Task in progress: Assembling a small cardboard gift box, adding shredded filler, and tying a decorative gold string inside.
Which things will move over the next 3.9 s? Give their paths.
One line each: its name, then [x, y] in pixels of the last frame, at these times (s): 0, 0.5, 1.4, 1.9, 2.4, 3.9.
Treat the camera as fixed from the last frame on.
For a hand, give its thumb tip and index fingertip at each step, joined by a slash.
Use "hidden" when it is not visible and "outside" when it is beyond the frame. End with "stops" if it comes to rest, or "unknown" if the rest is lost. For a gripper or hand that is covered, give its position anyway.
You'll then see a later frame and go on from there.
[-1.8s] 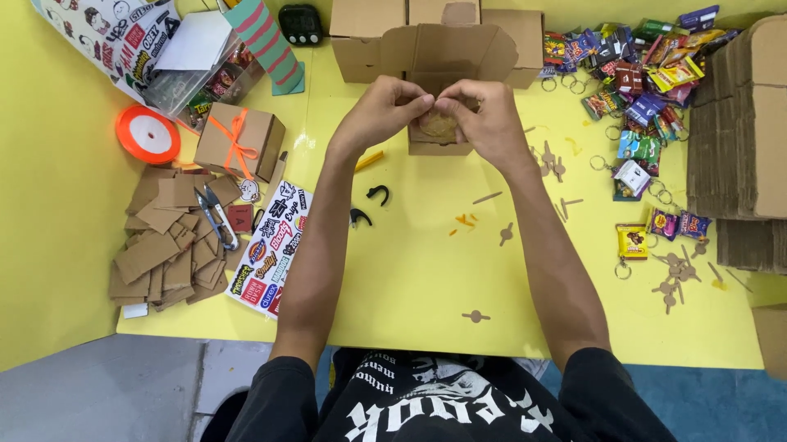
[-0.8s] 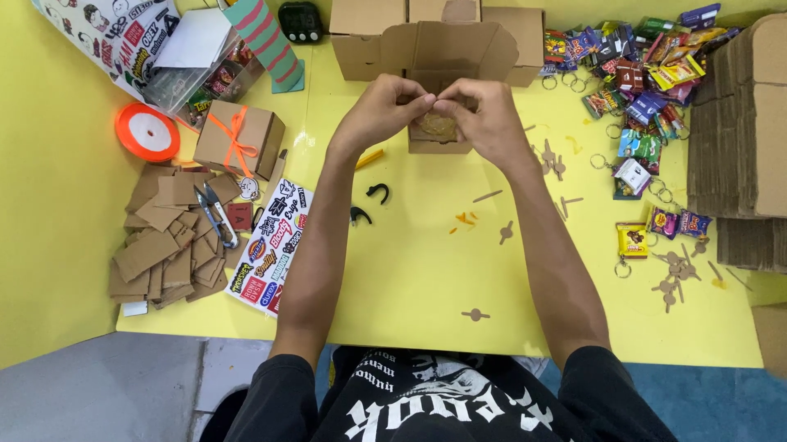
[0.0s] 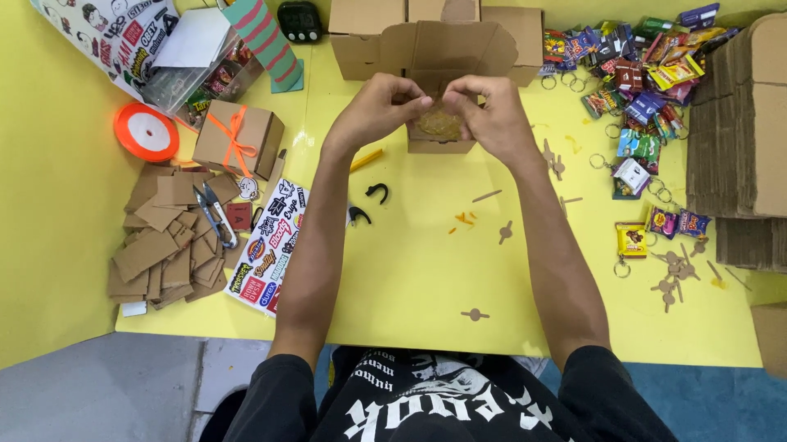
fraying gold ribbon piece: [437, 99] [437, 101] [435, 101] [439, 90] [422, 84] [437, 100]
left hand: [431, 101]/[426, 117] [436, 100]/[431, 119] [435, 104]/[433, 119] [425, 98]/[422, 114] [400, 75]/[403, 86] [426, 109]/[433, 117]
right hand: [441, 93]/[442, 106] [431, 105]/[439, 113] [433, 101]/[438, 112] [460, 75]/[460, 92] [453, 96]/[447, 87] [448, 89]/[448, 105]

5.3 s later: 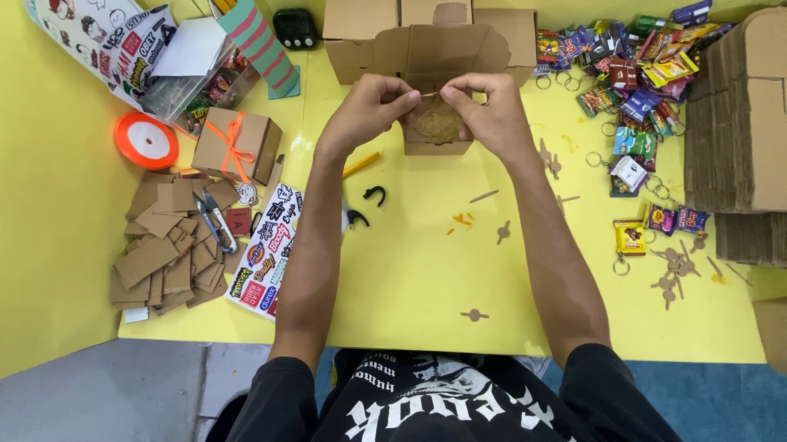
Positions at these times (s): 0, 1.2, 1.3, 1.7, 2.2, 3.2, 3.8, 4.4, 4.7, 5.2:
left hand: [418, 96]/[418, 117] [416, 95]/[421, 113] [418, 97]/[423, 116] [423, 97]/[424, 119] [424, 99]/[426, 117] [427, 103]/[427, 117] [417, 99]/[416, 114] [405, 93]/[403, 109] [423, 102]/[422, 114] [409, 96]/[407, 111]
right hand: [442, 88]/[441, 100] [451, 80]/[451, 96] [441, 85]/[443, 58] [435, 98]/[435, 112] [416, 106]/[420, 86] [428, 102]/[429, 111] [430, 96]/[438, 65] [448, 81]/[447, 94] [421, 101]/[431, 62] [442, 91]/[444, 105]

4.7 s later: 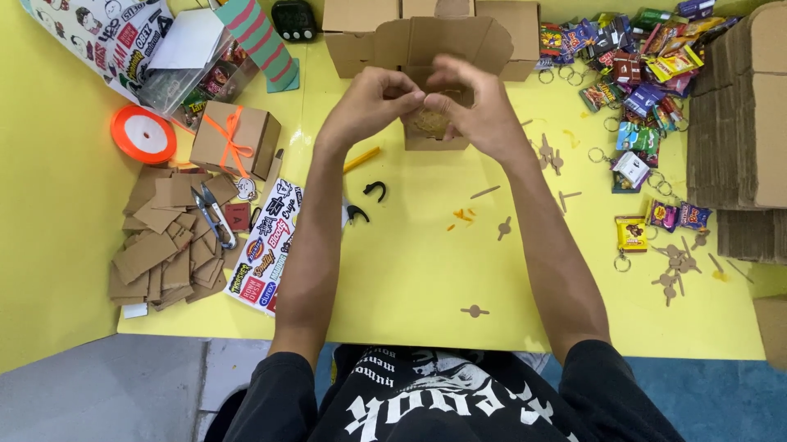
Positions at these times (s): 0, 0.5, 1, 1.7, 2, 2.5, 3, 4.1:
left hand: [425, 96]/[424, 109] [411, 89]/[409, 105] [428, 97]/[426, 110] [431, 100]/[431, 113] [418, 92]/[417, 108] [428, 96]/[426, 107] [404, 81]/[403, 96] [409, 81]/[405, 101]
right hand: [423, 95]/[434, 56] [444, 85]/[446, 99] [428, 100]/[428, 110] [421, 104]/[420, 106] [433, 93]/[438, 106] [420, 104]/[426, 87] [440, 92]/[441, 104] [442, 108]/[440, 103]

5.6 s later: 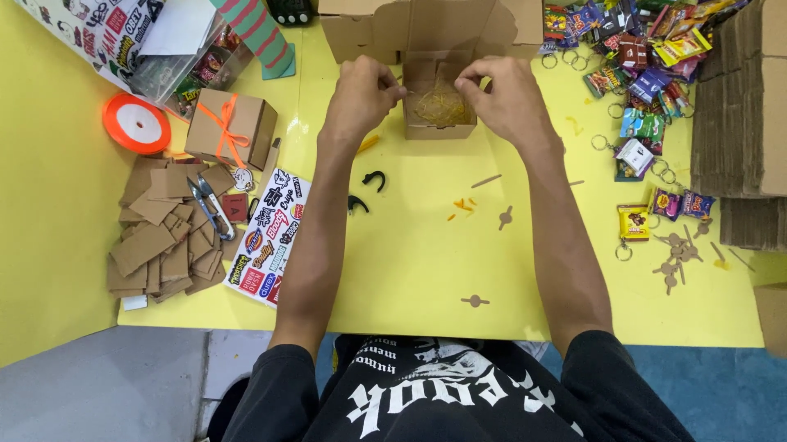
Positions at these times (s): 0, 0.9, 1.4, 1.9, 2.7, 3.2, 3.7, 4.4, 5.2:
small golden-orange ribbon scrap: [460, 204] [462, 203] [463, 203] [461, 203] [451, 46] [447, 51] stops
left hand: [406, 91]/[398, 100] [464, 214]/[465, 181] [453, 191]/[453, 177] [441, 185]/[448, 180] [445, 48]/[447, 68] [443, 49]/[449, 58] [443, 54]/[448, 62] [439, 54]/[445, 63] [448, 66]/[453, 55]
right hand: [461, 81]/[457, 85] [506, 26]/[495, 49] [504, 30]/[494, 50] [501, 36]/[487, 38] [458, 52]/[451, 45] [451, 53]/[446, 54] [465, 46]/[456, 52] [463, 44]/[457, 53] [481, 30]/[470, 40]

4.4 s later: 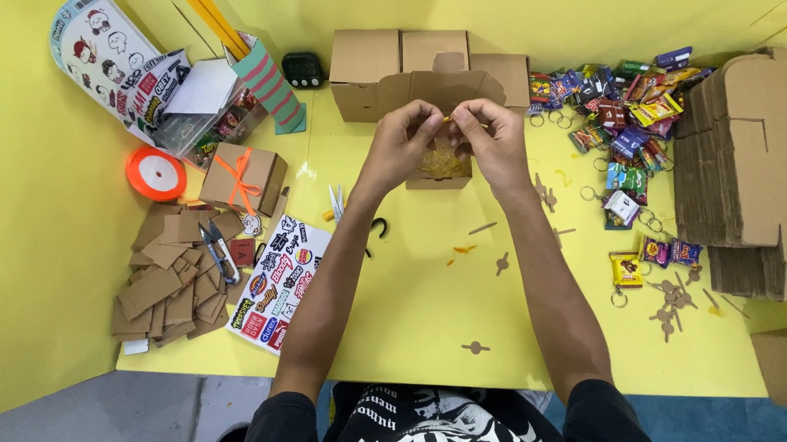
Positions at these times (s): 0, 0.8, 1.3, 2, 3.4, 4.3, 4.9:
small golden-orange ribbon scrap: [446, 119] [445, 121] [455, 128] [434, 128] [429, 124] [439, 126] [426, 134]
left hand: [437, 117]/[443, 124] [445, 127]/[450, 118] [455, 129]/[463, 139] [430, 129]/[435, 140] [420, 127]/[427, 130] [435, 133]/[440, 134] [423, 137]/[428, 143]
right hand: [458, 109]/[453, 116] [474, 99]/[464, 106] [472, 101]/[463, 106] [438, 129]/[432, 107] [444, 121]/[440, 127] [450, 113]/[448, 119] [428, 138]/[422, 129]

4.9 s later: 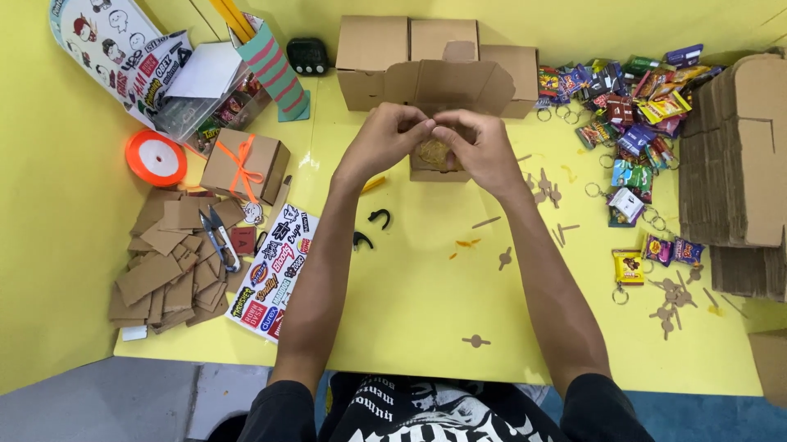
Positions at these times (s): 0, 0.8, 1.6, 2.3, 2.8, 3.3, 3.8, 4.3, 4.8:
small golden-orange ribbon scrap: [434, 125] [426, 117] [433, 129] [420, 125] [433, 130] [413, 117] [432, 124] [415, 116] [429, 118]
left hand: [431, 128]/[436, 135] [416, 124]/[423, 124] [426, 135]/[432, 134] [414, 128]/[419, 125] [428, 131]/[434, 128] [407, 119]/[411, 115] [425, 128]/[429, 124] [411, 120]/[414, 117] [419, 123]/[423, 119]
right hand: [436, 129]/[430, 120] [465, 109]/[460, 111] [437, 122]/[434, 127] [452, 122]/[445, 105] [435, 131]/[428, 130] [455, 117]/[452, 102] [440, 124]/[438, 126] [467, 112]/[462, 89] [444, 119]/[440, 121]

